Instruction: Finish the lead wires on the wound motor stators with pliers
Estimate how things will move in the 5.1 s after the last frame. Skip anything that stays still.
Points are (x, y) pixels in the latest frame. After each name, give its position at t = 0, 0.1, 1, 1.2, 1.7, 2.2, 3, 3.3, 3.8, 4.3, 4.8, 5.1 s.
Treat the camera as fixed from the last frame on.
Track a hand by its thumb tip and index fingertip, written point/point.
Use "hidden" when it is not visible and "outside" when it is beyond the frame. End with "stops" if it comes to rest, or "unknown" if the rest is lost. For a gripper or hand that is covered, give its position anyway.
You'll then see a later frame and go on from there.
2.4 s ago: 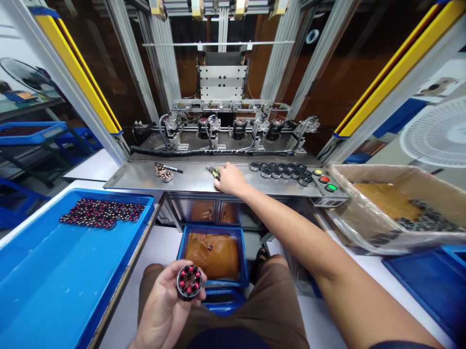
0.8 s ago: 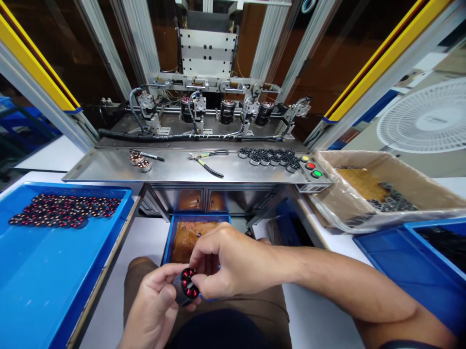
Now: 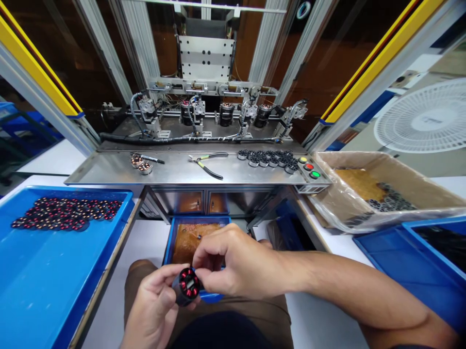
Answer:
stator with red windings: (187, 286) (185, 286) (187, 281) (186, 281) (187, 275) (186, 274) (186, 276) (188, 278) (186, 274) (178, 266) stops
left hand: (178, 285)/(185, 268) (176, 286)/(185, 268) (173, 275)/(186, 258) (175, 274)/(186, 257) (175, 269)/(189, 254) (174, 271)/(187, 255) (177, 283)/(181, 259) (181, 289)/(178, 264) (187, 287)/(171, 250) (182, 275)/(158, 246) (181, 272)/(161, 245) (182, 273)/(162, 246)
right hand: (194, 283)/(194, 278) (194, 284)/(193, 278) (197, 272)/(191, 271) (197, 271)/(189, 271) (195, 266)/(190, 265) (193, 263)/(191, 264) (200, 263)/(196, 257) (204, 261)/(199, 257) (211, 256)/(208, 255) (212, 264)/(211, 266) stops

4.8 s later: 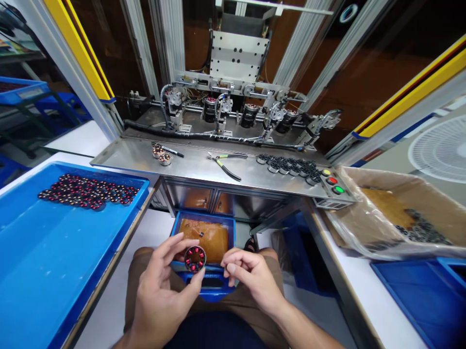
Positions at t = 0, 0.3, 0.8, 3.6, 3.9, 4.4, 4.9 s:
stator with copper windings: (158, 150) (158, 150) (158, 150) (151, 144) (167, 198) (220, 278) (211, 264)
left hand: (197, 267)/(181, 237) (198, 268)/(182, 239) (197, 268)/(180, 240) (158, 145)/(150, 134) (169, 205)/(138, 163) (220, 286)/(195, 245) (210, 276)/(192, 243)

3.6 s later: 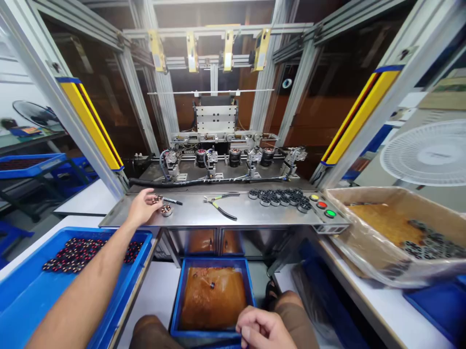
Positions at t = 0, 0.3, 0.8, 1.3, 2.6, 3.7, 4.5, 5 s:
stator with copper windings: (156, 200) (192, 281) outside (227, 330) (228, 333) outside (232, 345) (232, 343)
left hand: (162, 200)/(154, 191) (173, 265)/(148, 233) outside/(197, 305) (219, 342)/(195, 303) outside/(225, 306) (217, 348)/(228, 337) (221, 343)/(224, 326) (220, 340)/(225, 324)

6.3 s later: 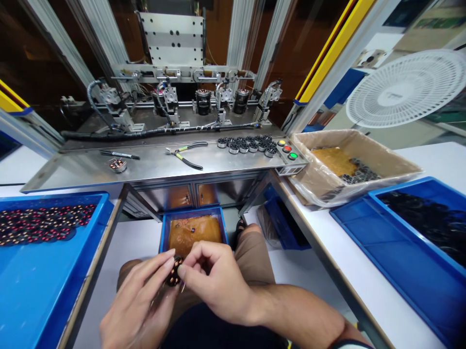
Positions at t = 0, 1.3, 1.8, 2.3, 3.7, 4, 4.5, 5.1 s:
left hand: (168, 274)/(174, 260) (169, 274)/(170, 261) (171, 275)/(175, 261) (168, 275)/(172, 261) (181, 279)/(175, 261) (179, 279)/(173, 262) (179, 280)/(175, 264) (174, 276)/(164, 253)
right hand: (179, 272)/(187, 277) (179, 273)/(182, 279) (179, 273)/(181, 284) (178, 275)/(180, 283) (187, 282)/(197, 260) (198, 252)/(201, 256) (195, 269)/(192, 271) (185, 300)/(189, 265)

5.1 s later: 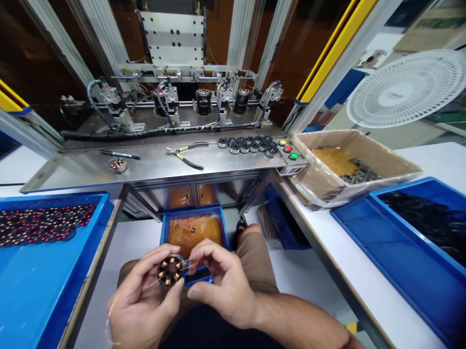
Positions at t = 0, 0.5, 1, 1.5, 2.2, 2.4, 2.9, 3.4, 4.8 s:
stator with copper windings: (171, 271) (175, 276) (173, 281) (170, 282) (181, 284) (183, 279) (183, 269) (185, 266) (194, 275)
left hand: (176, 277)/(166, 254) (182, 284)/(173, 265) (180, 285)/(173, 264) (179, 284)/(166, 266) (189, 294)/(187, 263) (193, 286)/(179, 264) (194, 291)/(180, 253) (163, 290)/(171, 277) (193, 284)/(184, 265)
right hand: (188, 302)/(191, 266) (193, 267)/(203, 276) (190, 284)/(185, 279) (192, 299)/(187, 295) (201, 304)/(191, 302) (205, 294)/(198, 288) (203, 275)/(196, 278) (203, 259)/(201, 271) (204, 256)/(207, 271)

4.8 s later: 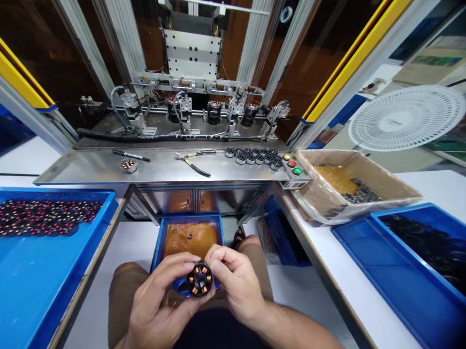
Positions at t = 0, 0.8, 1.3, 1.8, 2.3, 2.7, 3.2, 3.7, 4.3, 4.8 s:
stator with copper windings: (200, 279) (207, 279) (205, 277) (202, 303) (185, 293) (194, 280) (201, 299) (199, 271) (188, 256) (192, 266)
left hand: (197, 288)/(191, 268) (200, 277)/(216, 282) (204, 286)/(204, 265) (176, 296)/(195, 275) (162, 315)/(166, 278) (187, 285)/(205, 276) (201, 271)/(218, 295) (198, 291)/(193, 251) (191, 274)/(183, 254) (196, 280)/(189, 254)
right hand: (211, 261)/(212, 276) (224, 288)/(218, 288) (217, 302)/(219, 273) (221, 290)/(214, 299) (213, 286)/(203, 292) (216, 290)/(209, 288) (225, 294)/(215, 289) (218, 270)/(213, 273) (200, 275)/(203, 289) (215, 265)/(196, 269)

